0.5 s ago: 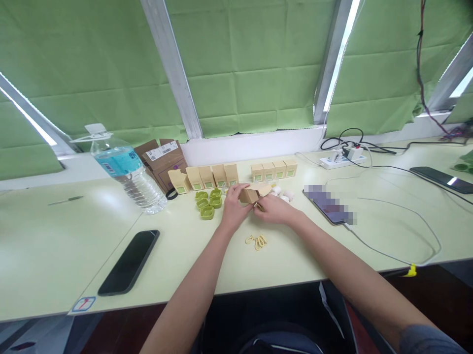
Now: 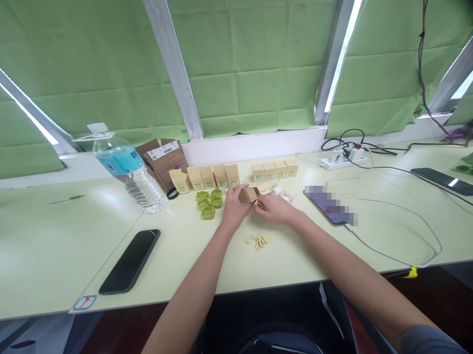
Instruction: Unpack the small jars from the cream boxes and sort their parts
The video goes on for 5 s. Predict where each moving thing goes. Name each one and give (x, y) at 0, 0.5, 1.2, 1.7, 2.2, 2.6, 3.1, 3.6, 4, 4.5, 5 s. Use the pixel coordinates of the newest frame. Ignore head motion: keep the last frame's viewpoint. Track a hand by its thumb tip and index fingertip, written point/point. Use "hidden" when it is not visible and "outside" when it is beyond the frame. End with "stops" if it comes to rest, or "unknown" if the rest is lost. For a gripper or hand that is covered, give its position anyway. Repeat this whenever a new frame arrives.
small cream cardboard box: (249, 195) (248, 194) (248, 193) (248, 193) (237, 190) (235, 185) (233, 182) (238, 187) (242, 191) (249, 186) (231, 162)
small green plastic cup: hidden hidden (262, 201) (263, 200) (266, 197) (270, 191) (268, 195) stops
left hand: (251, 202)/(249, 186) (249, 202)/(247, 186) (249, 201)/(247, 186) (249, 201)/(246, 186) (243, 196)/(234, 184) (243, 191)/(230, 182) (237, 184)/(227, 181) (231, 185)/(235, 181) (230, 181)/(243, 184) (246, 189)/(245, 186) (234, 169)/(226, 165)
right hand: (257, 206)/(259, 209) (257, 203)/(256, 205) (256, 201)/(258, 205) (255, 200)/(257, 204) (258, 197)/(256, 198) (261, 190)/(264, 194) (255, 195)/(263, 199) stops

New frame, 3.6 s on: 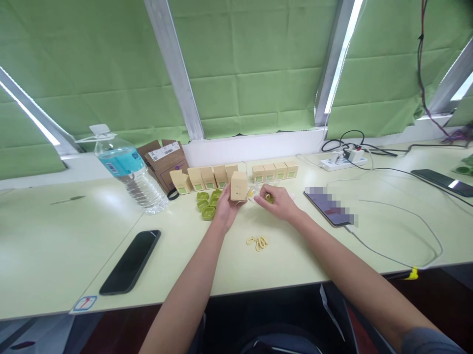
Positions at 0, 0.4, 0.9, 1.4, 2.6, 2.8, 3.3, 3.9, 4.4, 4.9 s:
small cream cardboard box: (239, 188) (243, 192) (250, 187) (231, 163) (243, 165) (242, 169) (244, 172) stops
left hand: (232, 185)/(235, 182) (230, 182)/(244, 185) (247, 190)/(245, 187) (235, 170)/(227, 166) (241, 172)/(236, 162) (242, 177)/(236, 167) (243, 178)/(237, 164) (254, 176)/(254, 177) (255, 198)/(253, 184) (248, 193)/(242, 195)
right hand: (255, 198)/(265, 201) (254, 200)/(264, 202) (256, 196)/(265, 200) (255, 199)/(264, 201) (254, 201)/(264, 202) (254, 201)/(264, 202) (254, 200)/(263, 202) (254, 198)/(262, 199) (257, 200)/(257, 195) (258, 198)/(256, 193)

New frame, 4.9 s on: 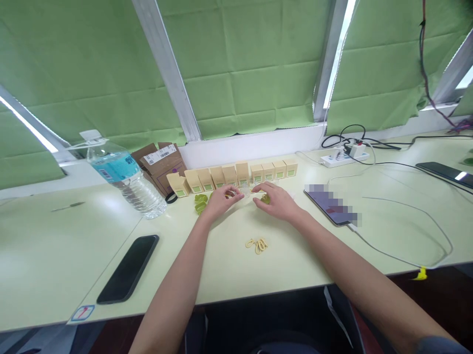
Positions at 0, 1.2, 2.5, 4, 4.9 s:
small green plastic cup: (265, 199) hidden (258, 211) (257, 208) (244, 196)
clear packet with yellow piece: (241, 194) hidden (283, 183) stops
bunch of green plastic cups: (201, 204) (201, 204) (210, 208) (199, 216) (199, 216)
left hand: (245, 195)/(240, 196) (282, 179)/(282, 179) (215, 195)/(216, 189) (258, 199)/(259, 205) (242, 193)/(240, 195)
right hand: (256, 199)/(253, 194) (255, 217)/(258, 215) (251, 216)/(252, 221) (247, 218)/(248, 179) (248, 202)/(250, 188)

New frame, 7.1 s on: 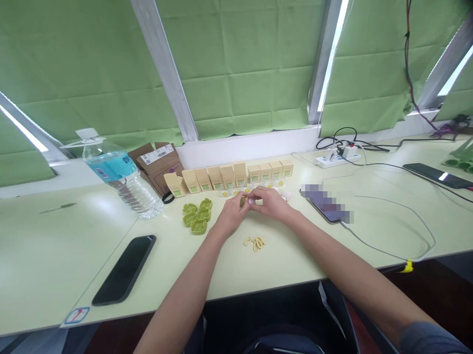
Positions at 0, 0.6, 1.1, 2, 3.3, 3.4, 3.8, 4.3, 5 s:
small pinkish-white jar: (251, 201) (250, 201) (250, 200) (251, 197) (284, 185) (284, 186) (283, 186) hidden hidden
right hand: (250, 203)/(248, 202) (248, 203)/(248, 201) (247, 204)/(250, 202) (250, 200)/(248, 197) (282, 185)/(279, 180) (282, 187)/(279, 182) (282, 188)/(278, 185) (282, 186)/(281, 184) (263, 189)/(259, 190)

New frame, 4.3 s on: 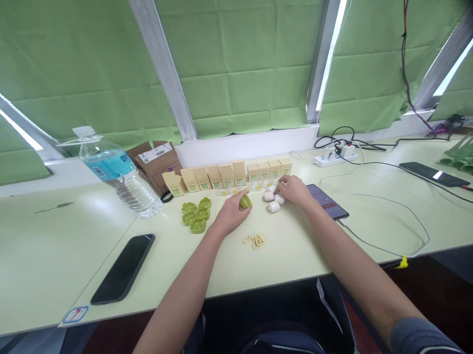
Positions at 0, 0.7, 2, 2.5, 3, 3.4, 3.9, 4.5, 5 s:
small green plastic cup: (245, 202) (246, 200) (250, 192) (252, 193) (249, 195) (250, 194) (247, 197) stops
left hand: (251, 207)/(250, 192) (251, 207)/(250, 194) (245, 198)/(247, 196) (245, 199)/(248, 198) (244, 201)/(248, 203) (245, 199)/(248, 198) (251, 204)/(252, 189) (253, 205)/(255, 191) (250, 206)/(255, 191)
right hand: (281, 185)/(279, 183) (261, 188)/(258, 188) (252, 198)/(254, 188) (251, 198)/(249, 193) (249, 201)/(249, 202) (249, 200)/(248, 197) (251, 198)/(248, 200) (254, 200)/(253, 202) (254, 199)/(255, 201)

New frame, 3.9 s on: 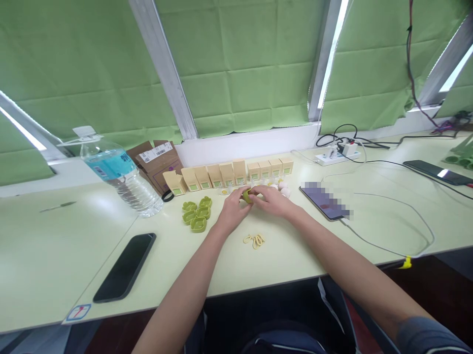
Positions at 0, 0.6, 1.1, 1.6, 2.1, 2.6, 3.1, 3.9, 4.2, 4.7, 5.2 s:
small green plastic cup: (248, 196) (250, 198) (249, 197) (243, 196) (238, 193) (239, 195) (239, 193) (198, 193) (197, 198) stops
small yellow loop: hidden hidden hidden (253, 194) (248, 234) (249, 239) stops
left hand: (251, 203)/(252, 188) (253, 204)/(255, 190) (251, 205)/(255, 190) (243, 204)/(246, 190) (239, 200)/(240, 186) (240, 201)/(241, 187) (240, 200)/(240, 184) (199, 194)/(198, 196) (201, 199)/(199, 201) (199, 196)/(197, 197) (231, 188)/(235, 187)
right hand: (251, 197)/(248, 199) (254, 199)/(253, 201) (254, 198)/(255, 200) (256, 193)/(255, 195) (250, 232)/(246, 232) (254, 239)/(251, 238) (248, 213)/(256, 219) (248, 209)/(254, 217) stops

